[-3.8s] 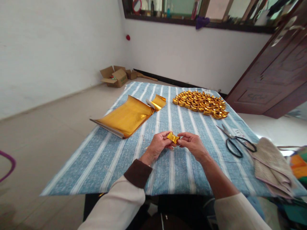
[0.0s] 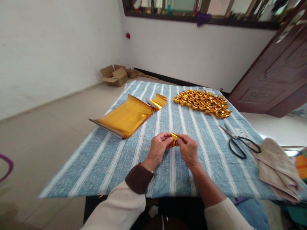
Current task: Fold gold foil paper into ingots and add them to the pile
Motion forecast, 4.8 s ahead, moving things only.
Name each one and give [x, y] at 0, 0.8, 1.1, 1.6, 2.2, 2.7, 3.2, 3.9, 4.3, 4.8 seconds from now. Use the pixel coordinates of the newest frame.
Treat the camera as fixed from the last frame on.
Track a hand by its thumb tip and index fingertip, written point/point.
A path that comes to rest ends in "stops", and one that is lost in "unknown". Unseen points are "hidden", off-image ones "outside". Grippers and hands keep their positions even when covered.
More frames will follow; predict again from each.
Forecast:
left hand: [175, 138]/[174, 136] [176, 138]/[174, 137] [174, 137]/[173, 136] [172, 138]/[172, 135] [172, 139]/[173, 136] [172, 142]/[175, 139] [170, 143]/[172, 137] [172, 142]/[175, 142] stops
right hand: [177, 138]/[174, 136] [178, 141]/[176, 138] [177, 140]/[177, 139] [177, 142]/[178, 138] [179, 145]/[175, 141] [179, 146]/[178, 144] [178, 146]/[178, 145] stops

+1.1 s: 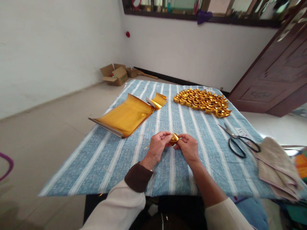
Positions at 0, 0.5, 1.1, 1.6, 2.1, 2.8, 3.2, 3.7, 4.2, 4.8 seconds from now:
left hand: [174, 136]/[172, 135] [171, 138]/[172, 134] [172, 139]/[173, 135] [172, 141]/[175, 138] [170, 143]/[172, 136] [172, 141]/[175, 141] stops
right hand: [176, 139]/[177, 138] [177, 141]/[178, 138] [179, 144]/[175, 140] [179, 146]/[178, 143] [177, 145]/[177, 144] [176, 143]/[177, 144] [176, 143]/[177, 144] [177, 143]/[177, 144] [177, 143]/[177, 144] [177, 143]/[173, 142]

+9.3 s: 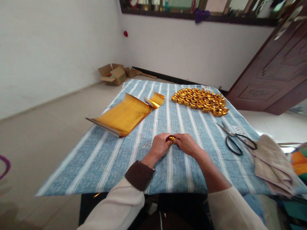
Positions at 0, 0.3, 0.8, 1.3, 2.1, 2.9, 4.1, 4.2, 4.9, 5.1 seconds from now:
gold foil paper ingot: [172, 139] [172, 138] [174, 136] [170, 134] [159, 128] stops
left hand: [172, 141]/[173, 142] [171, 143]/[173, 141] [170, 137]/[169, 134] [169, 135]/[171, 135] [160, 130]/[159, 130] stops
right hand: [174, 140]/[171, 142] [174, 140]/[172, 143] [176, 136]/[172, 138] [171, 133]/[169, 136] [163, 136]/[164, 134] [159, 131]/[159, 131] [163, 131]/[162, 130] [164, 131]/[162, 131] [164, 130]/[162, 134] [164, 130]/[162, 134]

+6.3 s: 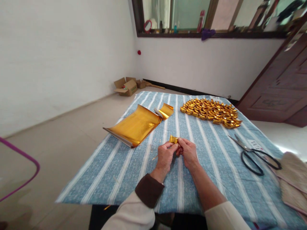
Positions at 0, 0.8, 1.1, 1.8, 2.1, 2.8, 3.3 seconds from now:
left hand: [180, 144]/[180, 147] [174, 141]/[172, 143] [173, 141]/[172, 143] [173, 141]/[172, 143] [173, 141]/[171, 144] [175, 141]/[174, 145] [177, 141]/[177, 143]
right hand: [178, 137]/[177, 145] [174, 142]/[174, 140] [174, 142]/[174, 141] [173, 143]/[174, 142] [173, 143]/[175, 142] [179, 137]/[178, 139] [179, 135]/[178, 137]

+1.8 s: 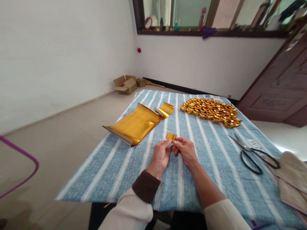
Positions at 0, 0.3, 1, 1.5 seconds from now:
right hand: [173, 141]/[174, 141] [173, 141]/[175, 141] [179, 136]/[178, 138] [179, 134]/[179, 136]

